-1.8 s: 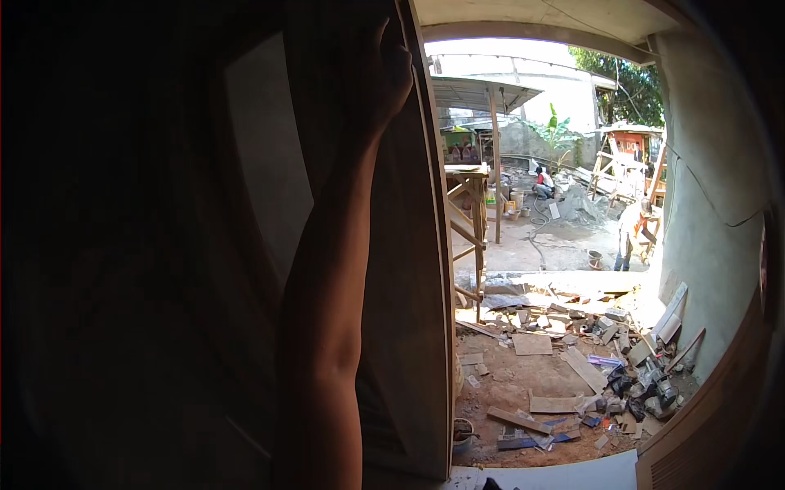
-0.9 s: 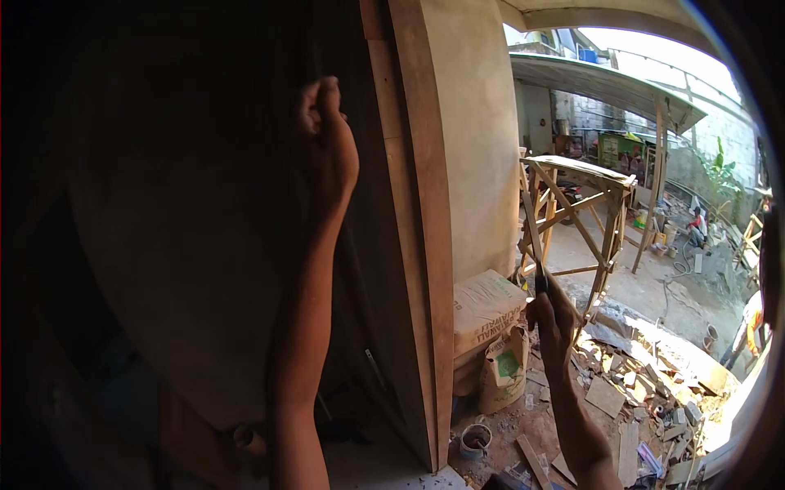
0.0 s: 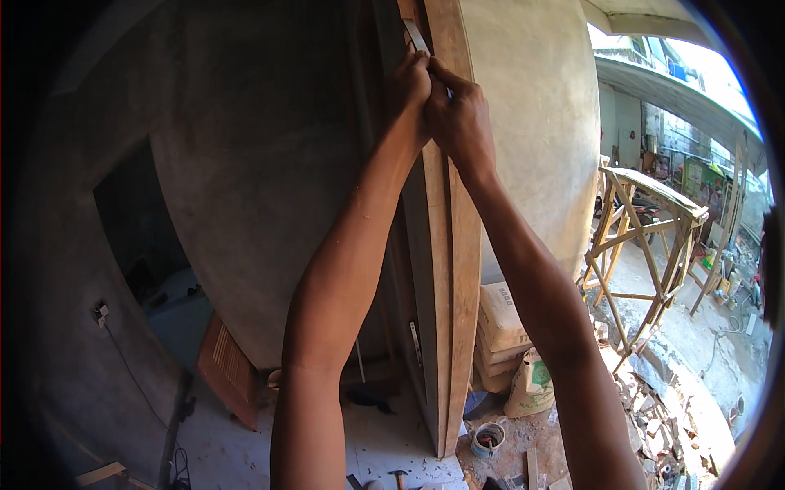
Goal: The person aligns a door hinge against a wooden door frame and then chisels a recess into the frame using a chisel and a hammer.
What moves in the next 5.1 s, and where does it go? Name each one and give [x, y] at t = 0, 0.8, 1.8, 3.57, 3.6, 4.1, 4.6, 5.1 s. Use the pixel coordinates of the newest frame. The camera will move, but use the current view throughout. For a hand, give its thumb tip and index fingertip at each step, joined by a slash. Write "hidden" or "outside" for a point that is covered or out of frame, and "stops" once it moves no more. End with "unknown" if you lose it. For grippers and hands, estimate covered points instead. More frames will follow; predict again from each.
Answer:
blue-handled chisel: [423, 49] [421, 29] [418, 34] [423, 50] [427, 55] [433, 67] [429, 43] [433, 53]
left hand: [421, 50]/[431, 44] [425, 31]/[433, 20] [416, 33]/[410, 19] [425, 47]/[436, 56] [424, 53]/[436, 62] [434, 70]/[443, 78] [426, 45]/[438, 53] [429, 52]/[442, 61]
right hand: [437, 74]/[431, 60] [436, 51]/[430, 45] [428, 59]/[421, 53] [431, 63]/[429, 52] [435, 71]/[433, 60] [438, 89]/[441, 74] [437, 61]/[436, 49] [440, 65]/[439, 48]

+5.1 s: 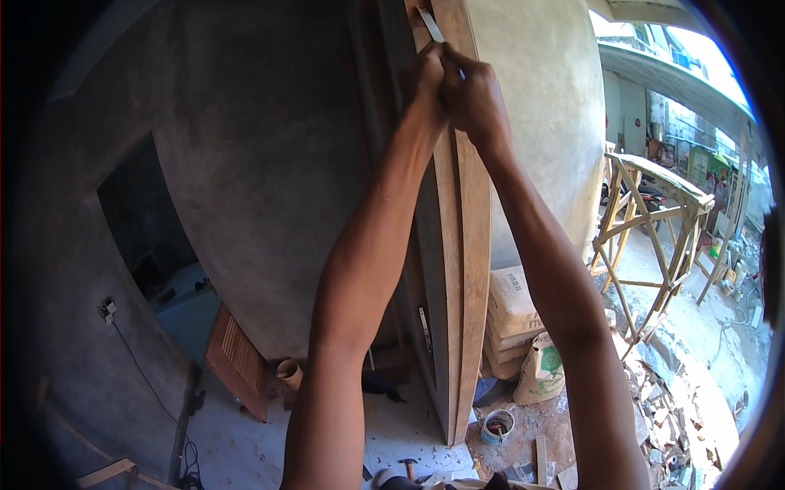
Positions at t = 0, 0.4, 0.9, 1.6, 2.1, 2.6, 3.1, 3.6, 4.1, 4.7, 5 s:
blue-handled chisel: [438, 39] [434, 32] [433, 25] [559, 418] outside outside [392, 429] [408, 414] [466, 390] [542, 385] [555, 421]
metal door hinge: [367, 472] [367, 472] [367, 472] [367, 472] [367, 472] [368, 474] [371, 436] [396, 437] [424, 432] [346, 102] [352, 7]
left hand: [434, 38]/[447, 46] [430, 32]/[442, 39] [428, 28]/[440, 28] outside outside [376, 481]/[374, 485] [382, 448]/[388, 447] [393, 443]/[410, 438] [407, 431]/[424, 433] [370, 65]/[354, 76] outside
right hand: [446, 50]/[444, 34] [443, 48]/[440, 35] [440, 38]/[439, 26] [545, 423]/[549, 441] outside outside [382, 451]/[393, 445] [401, 450]/[408, 438] [442, 432]/[456, 419] [510, 403]/[524, 409] [512, 408]/[517, 409]

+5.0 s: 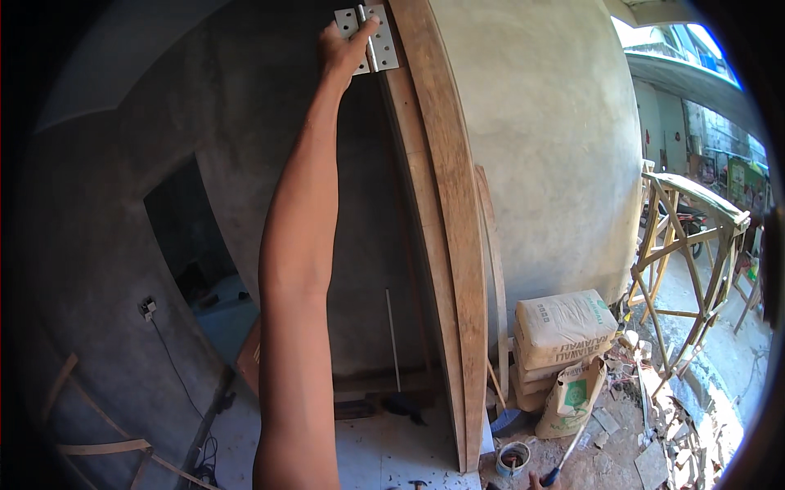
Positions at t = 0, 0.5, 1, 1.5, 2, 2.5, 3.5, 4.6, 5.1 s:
blue-handled chisel: [562, 463] [582, 462] [535, 459] [553, 468] [552, 471] [545, 476] [533, 478] outside outside
metal door hinge: [367, 39] [375, 39] [376, 38] [371, 37] [379, 40] [365, 42] [351, 46] [351, 419] [347, 440]
left hand: [378, 18]/[365, 22] [392, 18]/[381, 22] [391, 17]/[363, 16] [390, 14]/outside [398, 13]/[380, 1] [391, 20]/[379, 10] [381, 59]/[368, 6] [348, 407]/[356, 407] outside
right hand: [521, 445]/[527, 446] [545, 485]/[557, 482] outside outside outside outside outside outside outside

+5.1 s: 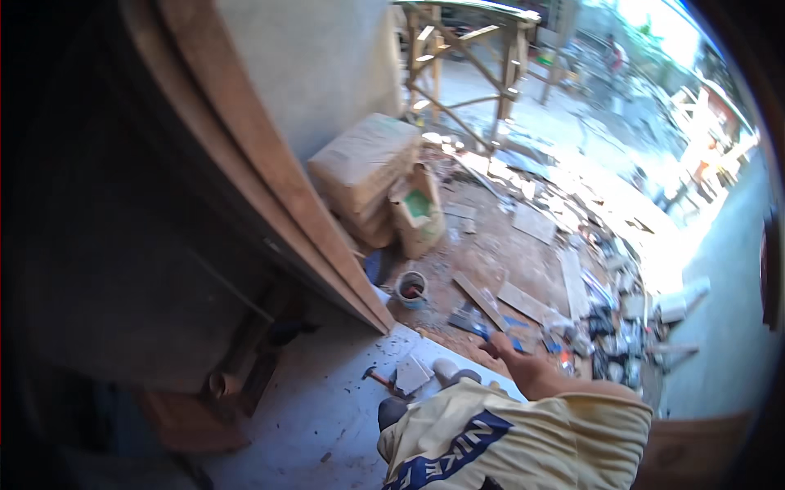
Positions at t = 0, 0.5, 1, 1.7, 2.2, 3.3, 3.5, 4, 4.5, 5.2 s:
blue-handled chisel: [493, 337] [404, 389] [496, 389] [482, 386] [398, 378] [370, 385] [386, 390] [419, 398] [385, 389] [364, 411]
metal door hinge: [291, 399] [304, 411] [359, 411] [341, 413] [336, 380] stops
claw hammer with orange handle: [383, 381] [383, 381] [383, 381] [383, 381] [383, 381] [398, 410] [421, 411] [443, 401] [414, 386] [477, 346]
left hand: [395, 456]/[388, 462] [310, 406]/[309, 411] [361, 411]/[359, 414] [350, 413]/[354, 415] [345, 385]/[345, 388] [374, 389]/[386, 391] [385, 388]/[407, 389] [415, 397]/[407, 385] [382, 390]/[388, 382] [370, 410]/[373, 415]
right hand: [477, 343]/[490, 349] [414, 398]/[423, 390] [487, 397]/[494, 407] [474, 396]/[487, 401] [397, 391]/[406, 388] [372, 398]/[379, 396] [394, 403]/[397, 395] [425, 414]/[429, 404] [394, 392]/[398, 391] [464, 333]/[468, 324]

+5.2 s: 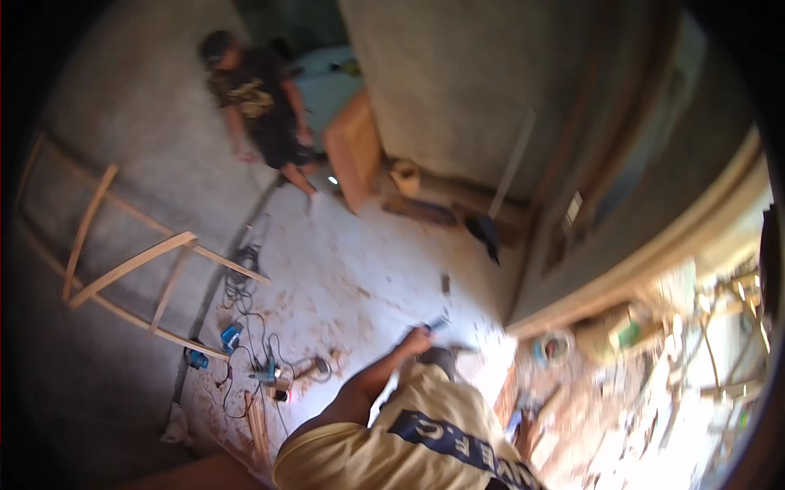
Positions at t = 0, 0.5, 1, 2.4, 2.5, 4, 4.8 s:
blue-handled chisel: [433, 326] [381, 390] [436, 343] hidden hidden hidden hidden
claw hammer with orange handle: [514, 424] [527, 445] [513, 439] hidden hidden [502, 448] [503, 446]
left hand: [436, 332]/[429, 335] [391, 391]/[383, 397] [441, 346]/[431, 346] unknown
right hand: [522, 408]/[529, 410] [524, 436]/[522, 438] [514, 425]/[508, 438] [516, 423]/[513, 430] [515, 424]/[513, 431] [501, 441]/[498, 446] [501, 437]/[497, 443]

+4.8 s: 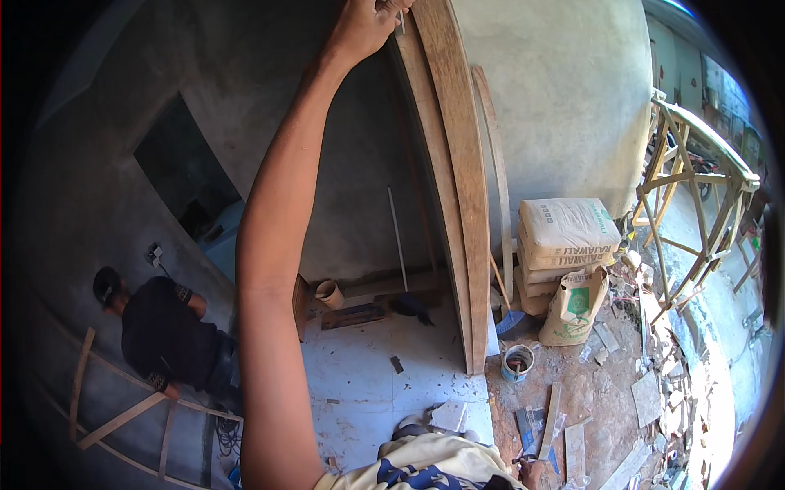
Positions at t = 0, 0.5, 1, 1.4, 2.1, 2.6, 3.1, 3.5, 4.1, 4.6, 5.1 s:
blue-handled chisel: [397, 12] [399, 18] [400, 21] [396, 25] [402, 22] [401, 10] [403, 13] [407, 4] [407, 1] [351, 10] [406, 7]
claw hammer with orange handle: [529, 463] [528, 463] [530, 461] [529, 459] [546, 397] [579, 258] [564, 254] [578, 143] [566, 20] [653, 109] [652, 165]
left hand: outside outside outside outside outside [426, 3]/[405, 1] [418, 7]/[401, 2] outside [427, 12]/outside [388, 7]/[380, 5] [429, 6]/[420, 2]
right hand: [520, 457]/[519, 464] [522, 455]/[521, 462] [523, 455]/[523, 461] [524, 451]/[524, 457] [545, 378]/[541, 388] [578, 240]/[571, 232] [567, 236]/[554, 231] [581, 119]/[582, 85] outside [641, 46]/[625, 20] [659, 150]/[652, 114]

